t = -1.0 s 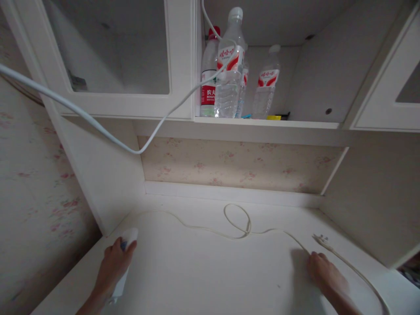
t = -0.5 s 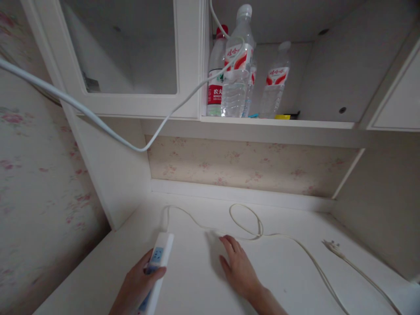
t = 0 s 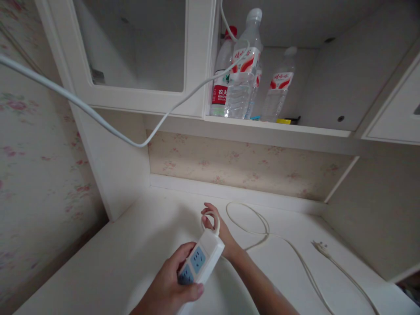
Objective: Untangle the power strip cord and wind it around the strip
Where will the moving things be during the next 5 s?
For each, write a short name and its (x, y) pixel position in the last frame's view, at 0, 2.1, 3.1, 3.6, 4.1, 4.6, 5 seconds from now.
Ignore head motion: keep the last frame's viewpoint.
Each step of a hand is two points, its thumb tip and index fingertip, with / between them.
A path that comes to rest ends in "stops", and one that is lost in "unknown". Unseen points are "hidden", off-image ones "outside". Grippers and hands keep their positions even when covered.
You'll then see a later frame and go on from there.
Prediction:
white power strip with cord: (198, 264) (215, 252) (237, 302) outside (232, 268) (220, 249) (240, 294)
left hand: (201, 289)/(203, 249) (223, 260)/(212, 242) (240, 310)/(236, 294) outside/(241, 303) (235, 268)/(221, 246) (224, 251)/(218, 245) (237, 299)/(238, 288)
right hand: (205, 219)/(204, 206) (215, 261)/(213, 260) (233, 290)/(237, 264) (221, 242)/(230, 254) (226, 267)/(222, 268) (232, 277)/(235, 280) (237, 295)/(236, 263)

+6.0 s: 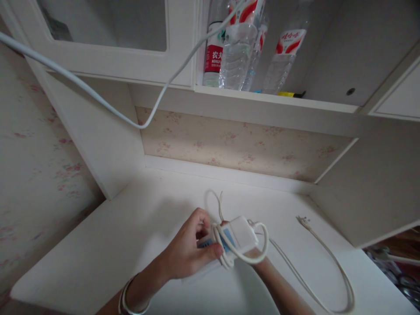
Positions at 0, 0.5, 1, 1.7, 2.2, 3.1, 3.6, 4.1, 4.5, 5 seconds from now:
white power strip with cord: (222, 246) (210, 215) (206, 219) (230, 265) (222, 240) (213, 242) (225, 258) (233, 269) (236, 275) (239, 283)
left hand: (223, 252)/(212, 233) (212, 218)/(207, 207) (207, 223)/(205, 220) (232, 266)/(226, 259) (219, 239)/(214, 228) (212, 230)/(211, 234) (228, 273)/(222, 250) (225, 265)/(228, 257) (232, 279)/(226, 268) (231, 289)/(227, 271)

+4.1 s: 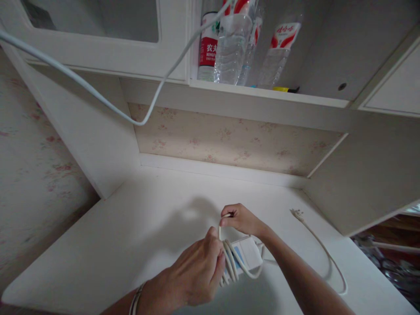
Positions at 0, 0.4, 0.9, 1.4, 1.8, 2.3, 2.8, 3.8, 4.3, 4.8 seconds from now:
white power strip with cord: (230, 262) (233, 266) (236, 274) (238, 273) (238, 268) (227, 245) (215, 221) (231, 267) (236, 284) (219, 239)
left hand: (222, 258)/(225, 251) (229, 271)/(223, 261) (228, 281)/(224, 263) (229, 276)/(230, 263) (233, 270)/(223, 254) (222, 241)/(219, 228) (216, 225)/(214, 218) (210, 284)/(223, 266) outside/(225, 287) (200, 263)/(207, 244)
right hand: (219, 224)/(224, 224) (220, 227)/(222, 230) (221, 229)/(223, 232) (222, 225)/(222, 231) (220, 224)/(222, 232) (223, 243)/(220, 244) (223, 256)/(227, 258) (224, 259)/(232, 241) (223, 246)/(223, 239) (210, 260)/(213, 266)

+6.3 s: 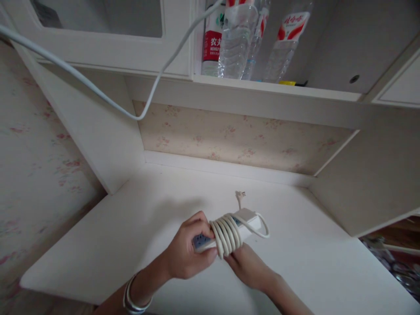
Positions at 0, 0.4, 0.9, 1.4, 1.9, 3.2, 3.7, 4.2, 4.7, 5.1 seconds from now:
white power strip with cord: (227, 234) (228, 217) (226, 220) (231, 223) (231, 219) (248, 231) (232, 214) (220, 205) (232, 239) (238, 246)
left hand: (214, 251)/(213, 246) (219, 234)/(223, 229) (220, 241)/(220, 219) (226, 238)/(227, 222) (223, 234)/(224, 221) (230, 241)/(229, 233) (226, 224)/(226, 221) (220, 217)/(224, 216) (223, 243)/(228, 244) (221, 241)/(219, 242)
right hand: (222, 252)/(221, 257) (227, 250)/(226, 255) (228, 248)/(232, 253) (243, 249)/(246, 254) (241, 264)/(240, 266) unknown

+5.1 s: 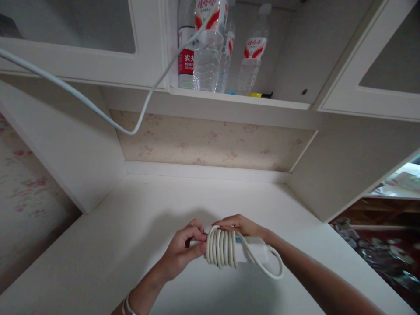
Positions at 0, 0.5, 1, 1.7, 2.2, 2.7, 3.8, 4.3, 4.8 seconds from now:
white power strip with cord: (224, 248) (222, 230) (218, 226) (227, 231) (243, 234) (261, 212) (264, 199) (266, 200) (269, 200)
left hand: (207, 246)/(206, 247) (209, 231)/(206, 236) (206, 222)/(209, 222) (219, 235)/(216, 225) (239, 251)/(243, 234) (240, 251)/(243, 231) (220, 248)/(225, 251) stops
right hand: (222, 231)/(211, 230) (215, 254)/(213, 248) (221, 249)/(222, 235) (225, 249)/(225, 246) (241, 241)/(234, 236) (269, 219)/(260, 220) (274, 205)/(273, 198) (276, 201)/(275, 198) (273, 199)/(275, 198)

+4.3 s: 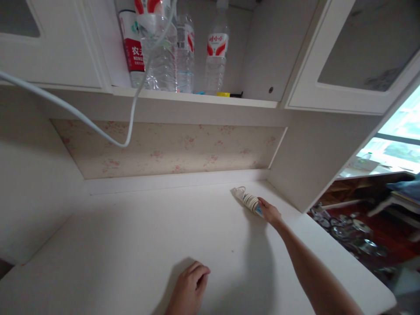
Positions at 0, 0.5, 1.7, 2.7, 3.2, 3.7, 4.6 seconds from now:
right hand: (259, 201)/(258, 198) (257, 199)/(259, 198) (265, 209)/(263, 212) (258, 209)/(263, 208) (263, 205)/(261, 209) (259, 202)/(255, 208) (248, 200)/(252, 206)

